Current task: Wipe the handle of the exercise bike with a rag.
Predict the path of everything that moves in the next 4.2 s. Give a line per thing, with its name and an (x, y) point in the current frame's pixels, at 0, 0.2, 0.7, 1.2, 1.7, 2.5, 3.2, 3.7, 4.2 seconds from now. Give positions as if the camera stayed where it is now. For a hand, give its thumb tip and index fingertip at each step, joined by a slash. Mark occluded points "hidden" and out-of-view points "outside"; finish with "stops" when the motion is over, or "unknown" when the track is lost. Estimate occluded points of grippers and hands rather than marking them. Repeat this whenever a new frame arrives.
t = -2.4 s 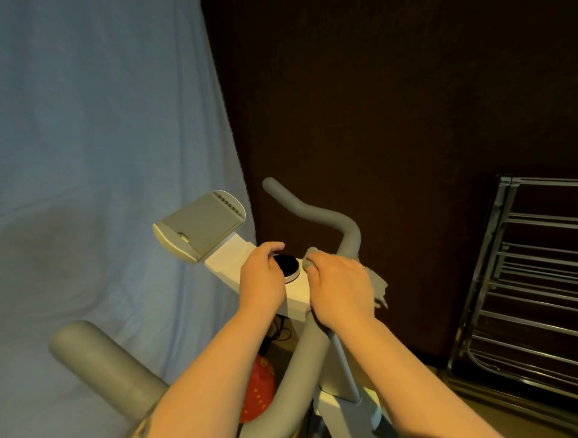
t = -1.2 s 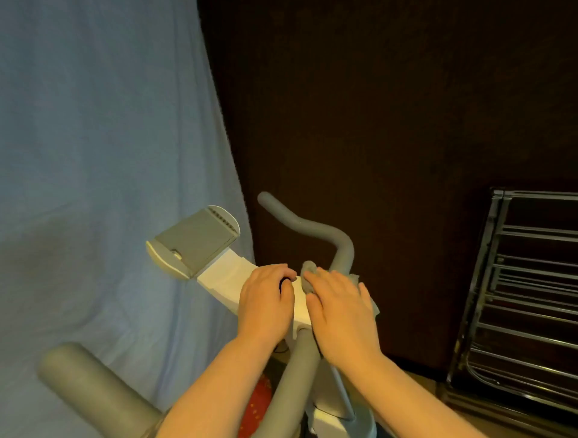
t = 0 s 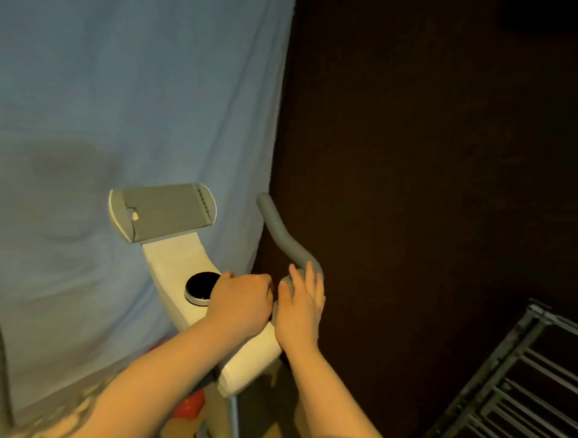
gray rag: (287, 285) (282, 296) (287, 301) (292, 293) (283, 294) (307, 288) (312, 291) (314, 293) (316, 264)
left hand: (271, 279)/(270, 289) (268, 277)/(267, 286) (270, 289)/(272, 297) (274, 312)/(265, 309) (277, 312)/(268, 305) (277, 314)/(267, 311) (280, 280)/(291, 287) (272, 282)/(284, 293) (273, 278)/(285, 290)
right hand: (286, 280)/(291, 260) (275, 295)/(269, 273) (277, 297)/(266, 296) (282, 290)/(274, 283) (280, 300)/(275, 282) (296, 290)/(317, 271) (313, 286)/(331, 278) (316, 289)/(330, 283) (317, 264)/(326, 253)

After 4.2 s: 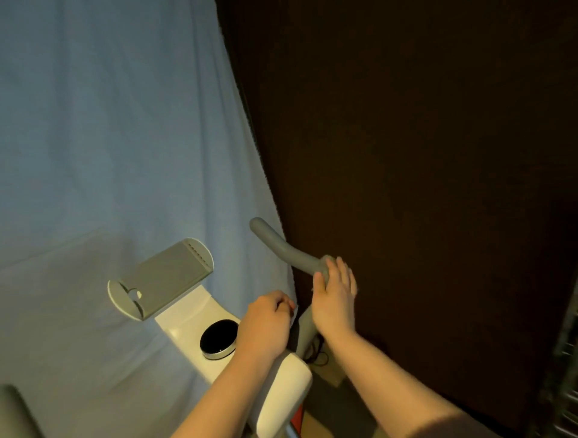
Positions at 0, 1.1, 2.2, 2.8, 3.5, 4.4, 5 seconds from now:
gray rag: (323, 270) (317, 277) (316, 280) (314, 277) (334, 286) (311, 273) (316, 282)
left hand: (283, 303)/(298, 310) (297, 309)/(311, 303) (296, 305)/(312, 304) (297, 306)/(312, 303) (302, 304)/(313, 304) (289, 303)/(302, 312) (284, 306)/(298, 311)
right hand: (322, 270)/(331, 253) (313, 274)/(314, 256) (315, 281)/(315, 260) (313, 278)/(311, 258) (339, 277)/(345, 266) (308, 274)/(305, 243) (302, 284)/(307, 288)

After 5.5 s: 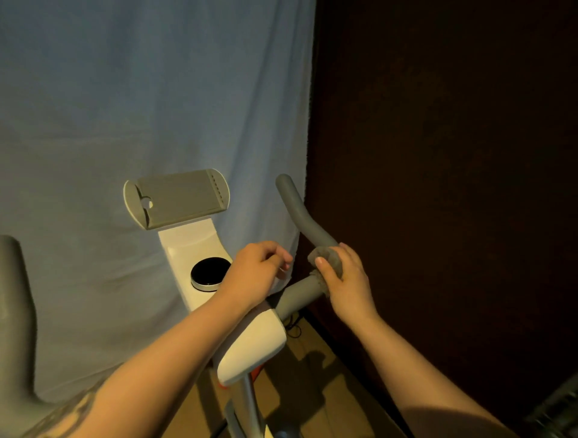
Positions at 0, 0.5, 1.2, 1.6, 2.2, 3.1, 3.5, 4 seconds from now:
gray rag: (326, 262) (288, 290) (316, 283) (340, 277) (326, 235) (339, 237) (329, 243) (335, 256)
left hand: (275, 256)/(292, 263) (265, 266)/(281, 270) (269, 266)/(282, 276) (298, 249)/(314, 253) (309, 261)/(321, 271) (312, 263)/(323, 271) (312, 260)/(323, 269) (306, 253)/(317, 266)
right hand: (320, 255)/(322, 246) (278, 291)/(292, 265) (306, 279)/(338, 279) (336, 273)/(360, 278) (319, 239)/(327, 225) (336, 232)/(339, 230) (320, 242)/(323, 229) (327, 258)/(329, 241)

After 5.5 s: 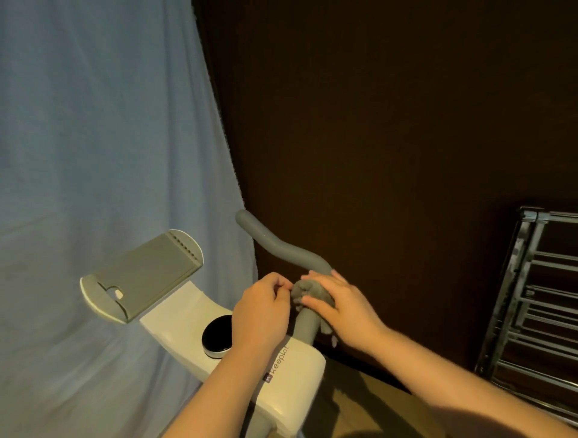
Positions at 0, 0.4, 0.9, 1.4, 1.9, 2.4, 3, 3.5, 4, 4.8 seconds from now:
gray rag: (311, 294) (322, 261) (331, 273) (323, 256) (280, 237) (279, 239) (273, 236) (293, 242) (332, 277) (330, 255)
left hand: (282, 283)/(295, 285) (284, 283)/(297, 286) (286, 284)/(299, 286) (292, 285)/(300, 291) (326, 292)/(311, 312) (326, 291)/(311, 307) (327, 290)/(314, 306) (328, 291)/(312, 309) (303, 293)/(314, 300) (298, 289)/(313, 295)
right hand: (302, 296)/(300, 271) (319, 260)/(322, 249) (331, 272)/(337, 265) (320, 257)/(324, 250) (279, 238)/(276, 232) (278, 244)/(279, 236) (274, 241)/(273, 232) (293, 247)/(291, 237) (325, 282)/(332, 269) (325, 253)/(328, 248)

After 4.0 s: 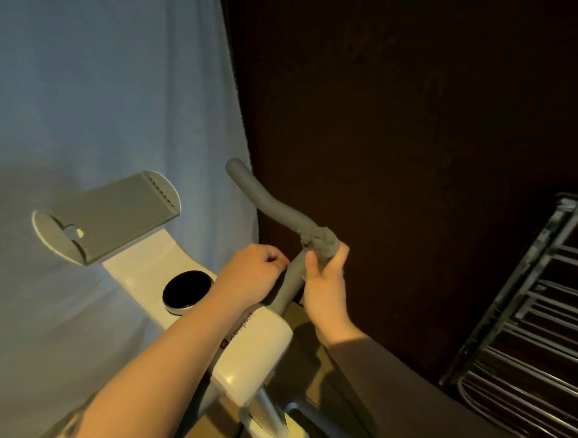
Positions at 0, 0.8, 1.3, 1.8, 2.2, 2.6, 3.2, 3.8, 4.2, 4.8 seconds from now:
gray rag: (321, 245) (323, 220) (299, 203) (273, 194) (263, 185) (252, 173) (236, 163) (250, 180) (258, 179) (255, 182)
left hand: (285, 258)/(296, 267) (281, 253)/(295, 261) (285, 256)/(295, 263) (309, 260)/(299, 267) stops
right hand: (311, 249)/(322, 236) (318, 217)/(322, 212) (296, 206)/(305, 202) (269, 201)/(275, 189) (260, 191)/(266, 178) (245, 171)/(251, 166) (230, 164)/(241, 156) (249, 190)/(259, 175) (251, 179)/(255, 169) (238, 155)/(243, 168)

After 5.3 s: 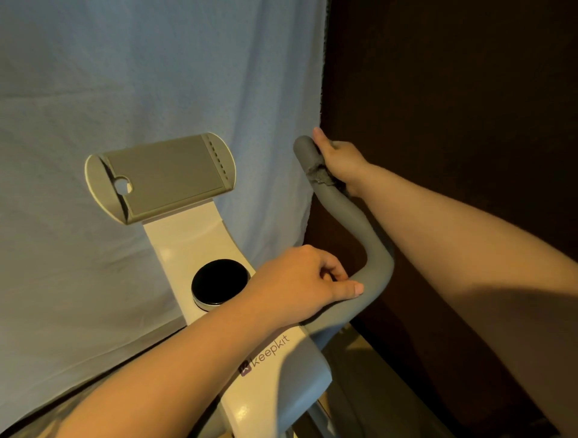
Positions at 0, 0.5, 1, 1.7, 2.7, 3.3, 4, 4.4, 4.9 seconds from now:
gray rag: (323, 175) (321, 166) (322, 177) (312, 154) (314, 160) (310, 148) (301, 145) stops
right hand: (310, 127)/(314, 144) (307, 138)/(307, 148) (316, 143)/(306, 168) (320, 116)/(290, 163) (291, 139)/(298, 161) (286, 142)/(295, 146) (281, 137)/(286, 133) (280, 149)/(289, 129) (287, 147)/(300, 139)

